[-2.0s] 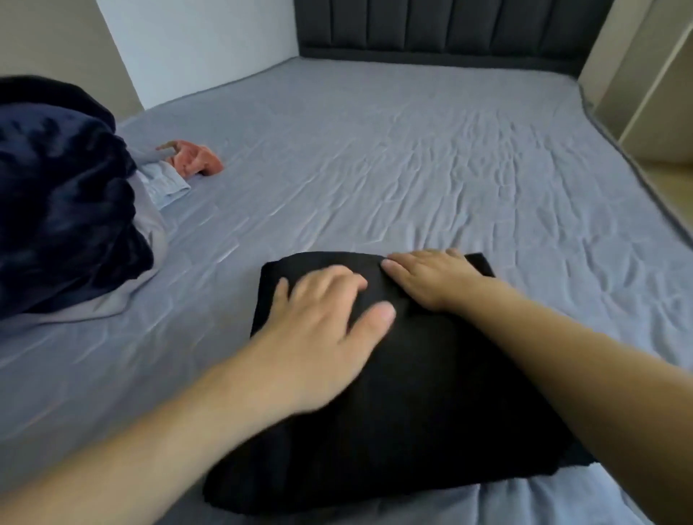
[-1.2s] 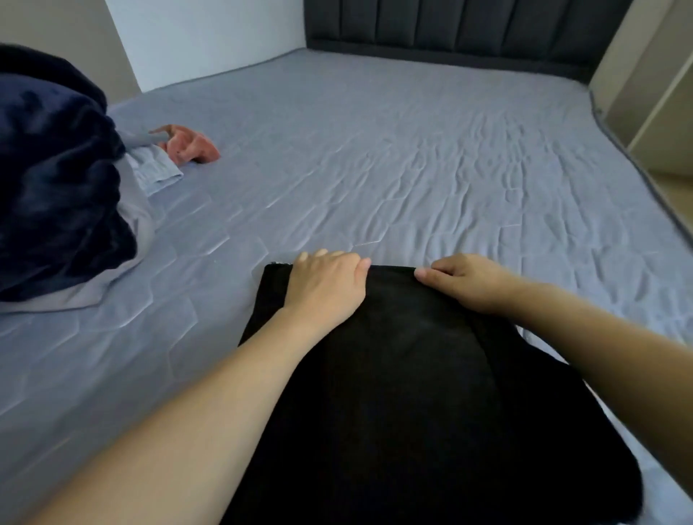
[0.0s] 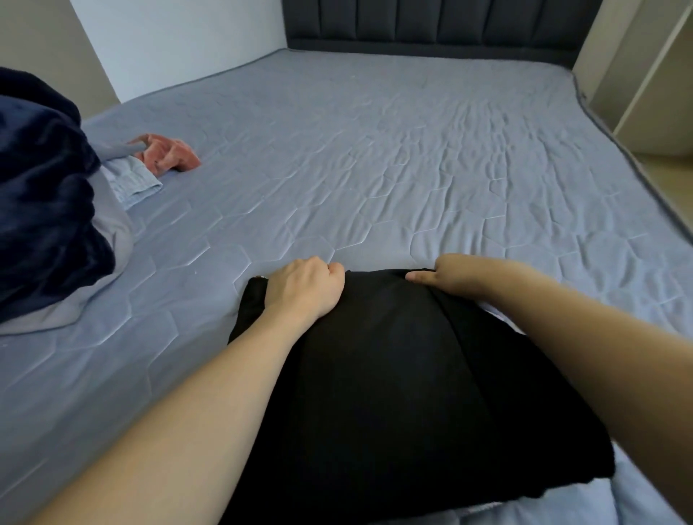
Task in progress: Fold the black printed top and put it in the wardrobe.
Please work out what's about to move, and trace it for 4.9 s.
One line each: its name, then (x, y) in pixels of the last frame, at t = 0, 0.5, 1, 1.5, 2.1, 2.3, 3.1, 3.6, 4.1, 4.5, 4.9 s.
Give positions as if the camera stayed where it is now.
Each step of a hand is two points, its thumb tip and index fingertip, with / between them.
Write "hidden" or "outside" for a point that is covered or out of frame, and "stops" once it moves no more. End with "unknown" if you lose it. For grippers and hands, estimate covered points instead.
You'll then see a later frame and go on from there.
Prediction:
black top: (401, 395) (378, 398) hidden hidden hidden hidden hidden hidden hidden hidden hidden
right hand: (407, 272)/(436, 283) (394, 256)/(424, 276) unknown

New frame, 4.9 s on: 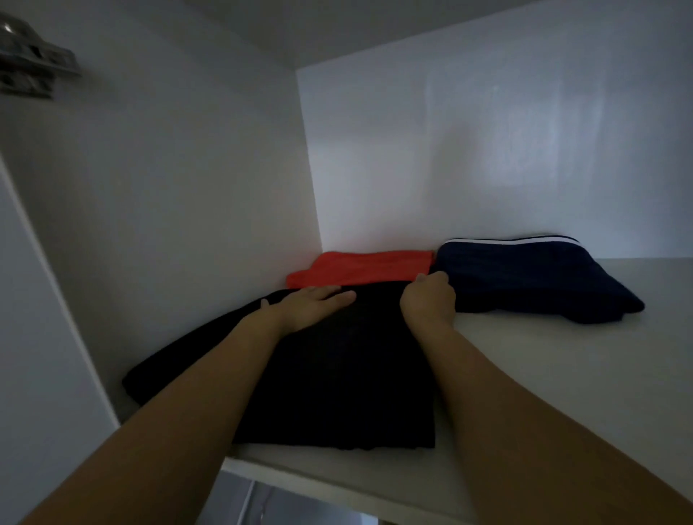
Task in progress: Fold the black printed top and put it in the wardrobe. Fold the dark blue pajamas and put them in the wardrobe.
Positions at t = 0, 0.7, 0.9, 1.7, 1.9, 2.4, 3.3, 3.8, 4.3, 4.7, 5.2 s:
black top: (330, 363) (330, 350) (339, 352) outside hidden hidden hidden hidden hidden hidden hidden
left hand: (355, 292)/(338, 286) (345, 278)/(330, 274) (369, 263)/(355, 249) unknown
right hand: (425, 275)/(431, 282) (447, 270)/(453, 273) (516, 264)/(519, 263) unknown

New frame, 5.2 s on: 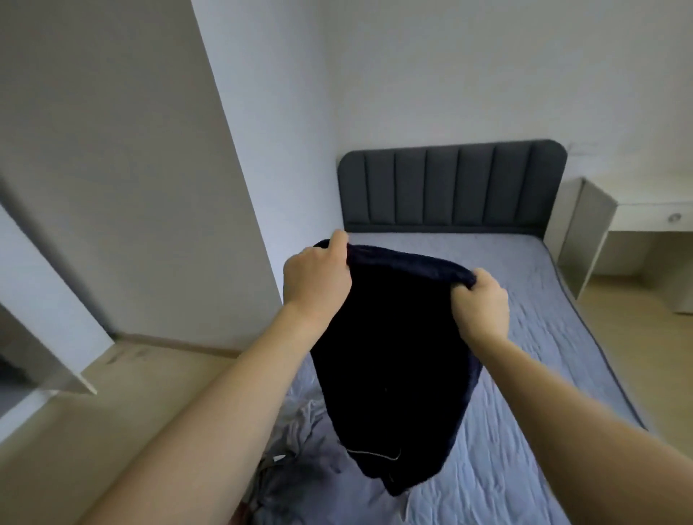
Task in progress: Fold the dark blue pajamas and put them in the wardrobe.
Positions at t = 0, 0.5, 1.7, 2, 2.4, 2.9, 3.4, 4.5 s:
dark blue velvet pajama top: (392, 357) (564, 429) (508, 491) (503, 490) (529, 514) (507, 509) (481, 486) (478, 481)
left hand: (329, 256)/(336, 244) (449, 313)/(458, 314) (487, 453)/(470, 433) (488, 452)/(473, 432) outside/(470, 511) (483, 516)/outside (363, 457)/(347, 448) (361, 481)/(358, 460)
right hand: (464, 289)/(457, 292) (602, 315)/(630, 314) (507, 449)/(505, 435) (507, 448)/(505, 434) (502, 463)/(494, 444) (445, 455)/(448, 463) (429, 417)/(425, 414) (432, 426)/(424, 411)

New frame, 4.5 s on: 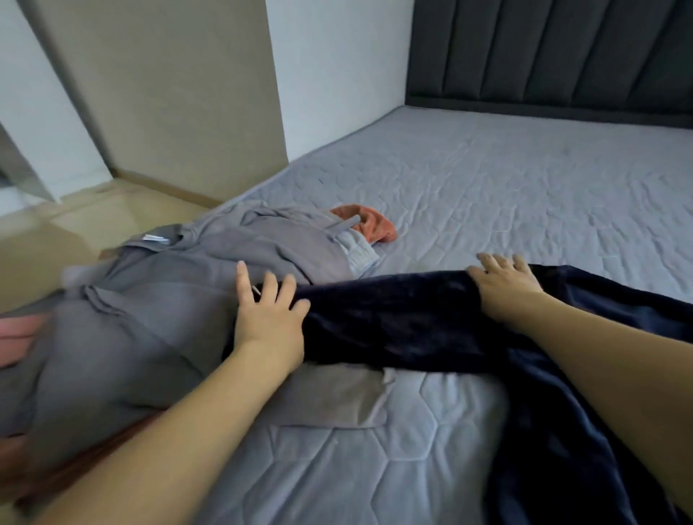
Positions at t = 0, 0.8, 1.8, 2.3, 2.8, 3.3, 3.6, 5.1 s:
dark blue velvet pajama top: (568, 411) outside outside outside outside outside outside outside
left hand: (298, 321)/(308, 288) (661, 354)/(646, 319) outside outside outside (645, 324)/(560, 315) (669, 311)/(641, 306) outside
right hand: (482, 289)/(471, 263) outside outside outside unknown

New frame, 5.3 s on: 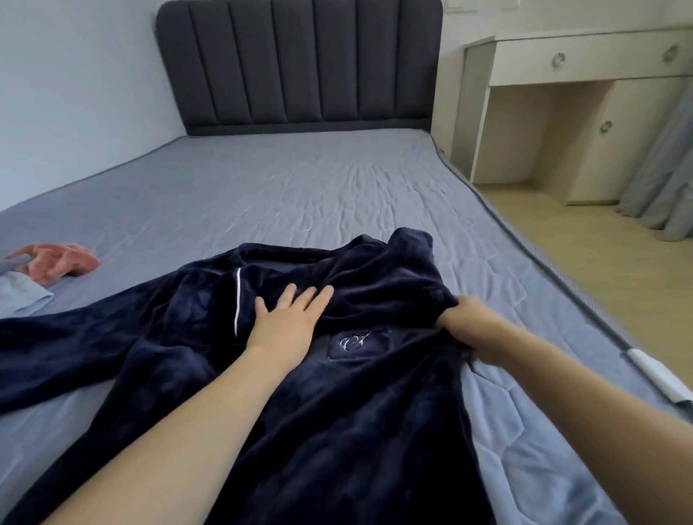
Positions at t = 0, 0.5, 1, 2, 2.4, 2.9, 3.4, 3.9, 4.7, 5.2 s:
dark blue velvet pajama top: (330, 384) (280, 458) (296, 487) (255, 467) (161, 380) (213, 409) (330, 387) (325, 374) (325, 407) (296, 502)
left hand: (289, 327)/(324, 284) outside outside outside outside (138, 205)/(135, 216) (249, 274)/(232, 265) (237, 253)/(219, 246) (281, 331)/(267, 298) outside
right hand: (446, 323)/(436, 318) (440, 431)/(421, 428) (492, 501)/(494, 520) (207, 407)/(228, 387) (18, 412)/(37, 375) (289, 254)/(279, 275) (399, 209)/(414, 279) (418, 255)/(426, 246) (429, 340)/(453, 310) (414, 431)/(426, 389)

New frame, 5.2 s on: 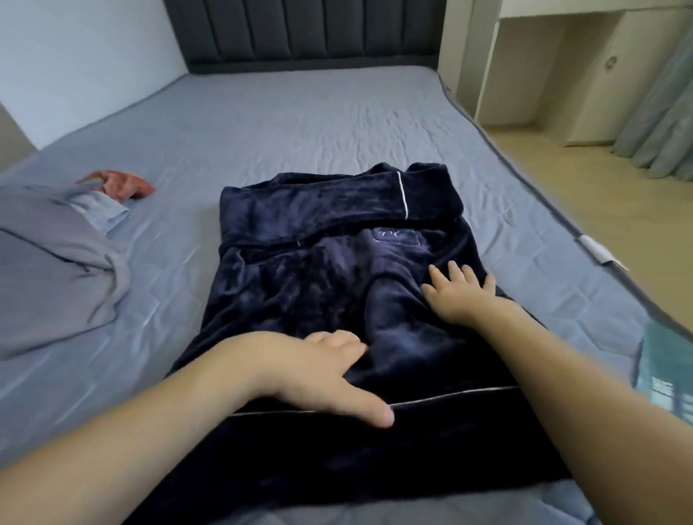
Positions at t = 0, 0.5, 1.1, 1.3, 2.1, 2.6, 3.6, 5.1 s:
dark blue velvet pajama top: (352, 314) (364, 290) (345, 245) (335, 240) (341, 246) (340, 238) (337, 210) (338, 228)
left hand: (386, 416)/(364, 343) (335, 339)/(337, 310) (239, 234)/(244, 228) (239, 218)/(249, 194) (261, 199)/(249, 202) (295, 169)/(293, 172) (228, 229)/(200, 249) (240, 207)/(208, 194)
right hand: (425, 286)/(433, 266) (414, 377)/(416, 329) (479, 231)/(475, 205) (469, 200)/(458, 178) (425, 176)/(430, 189) (404, 166)/(407, 163) (459, 220)/(483, 253) (318, 187)/(326, 171)

